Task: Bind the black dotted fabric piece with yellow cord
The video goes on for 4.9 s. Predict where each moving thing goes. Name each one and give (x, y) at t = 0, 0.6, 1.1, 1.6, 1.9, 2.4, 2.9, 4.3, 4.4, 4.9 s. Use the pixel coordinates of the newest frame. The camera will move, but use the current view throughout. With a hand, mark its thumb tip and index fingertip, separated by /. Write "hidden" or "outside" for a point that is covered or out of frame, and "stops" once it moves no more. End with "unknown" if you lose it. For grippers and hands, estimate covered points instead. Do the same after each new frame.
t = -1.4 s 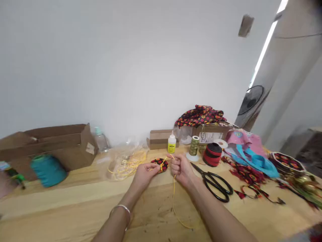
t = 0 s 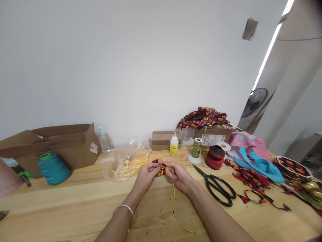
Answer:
yellow cord: (174, 188) (161, 166) (162, 166) (162, 167) (161, 167) (163, 181) (170, 190) (162, 165) stops
right hand: (167, 165)/(160, 162) (162, 172)/(158, 163) (161, 169)/(160, 162) (162, 169)/(160, 162) (161, 169)/(160, 165) (168, 164)/(167, 167) (189, 157)/(185, 172) (166, 163)/(163, 166) (166, 163)/(164, 165) (169, 158)/(167, 160)

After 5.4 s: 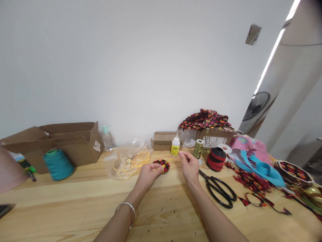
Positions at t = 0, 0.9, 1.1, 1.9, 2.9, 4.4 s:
right hand: (181, 152)/(178, 154) (167, 164)/(165, 167) stops

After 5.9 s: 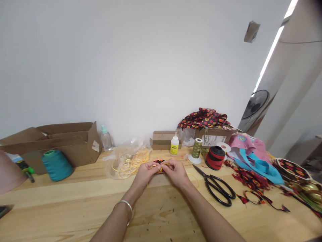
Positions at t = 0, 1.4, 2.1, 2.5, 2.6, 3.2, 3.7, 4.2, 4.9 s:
yellow cord: (161, 166) (161, 168) (161, 167) (160, 168) (160, 167) (160, 169) (161, 168) (162, 167) (167, 164)
right hand: (163, 165)/(161, 166) (164, 164)/(163, 168) (163, 164)/(162, 167) (162, 164)/(161, 167) (162, 164)/(161, 167) (163, 165)/(161, 167) (164, 164)/(162, 166) (165, 164)/(163, 165) (170, 165)/(165, 160)

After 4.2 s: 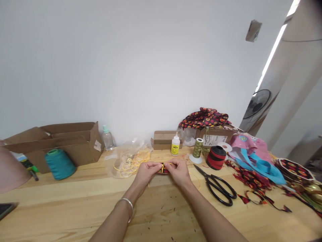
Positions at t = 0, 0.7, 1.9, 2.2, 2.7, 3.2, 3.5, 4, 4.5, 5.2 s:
yellow cord: (163, 167) (168, 163) (161, 167) (161, 171) (162, 174) (171, 179) (174, 161) (172, 179) (163, 170) (165, 165)
left hand: (163, 165)/(164, 166) (163, 163)/(163, 164) (162, 165)/(164, 166) (162, 166)/(163, 161) (162, 166)/(163, 159) (163, 167)/(163, 160) (162, 166)/(161, 160) (161, 165)/(162, 159) (162, 165)/(164, 162) (164, 166)/(167, 167)
right hand: (166, 163)/(164, 165) (171, 164)/(166, 160) (163, 166)/(164, 168) (163, 167)/(161, 169) (162, 166)/(160, 168) (167, 165)/(167, 167) (198, 152)/(192, 164) (172, 157)/(171, 161) (163, 167)/(162, 170) (165, 162)/(164, 164)

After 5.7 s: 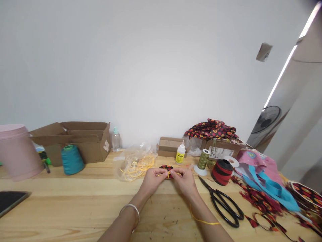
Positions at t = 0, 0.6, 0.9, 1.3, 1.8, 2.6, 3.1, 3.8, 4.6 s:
right hand: (170, 171)/(169, 172) (174, 168)/(172, 169) (174, 169)/(170, 170) (175, 168)/(172, 170) (180, 165)/(177, 167) (172, 169)/(170, 174) stops

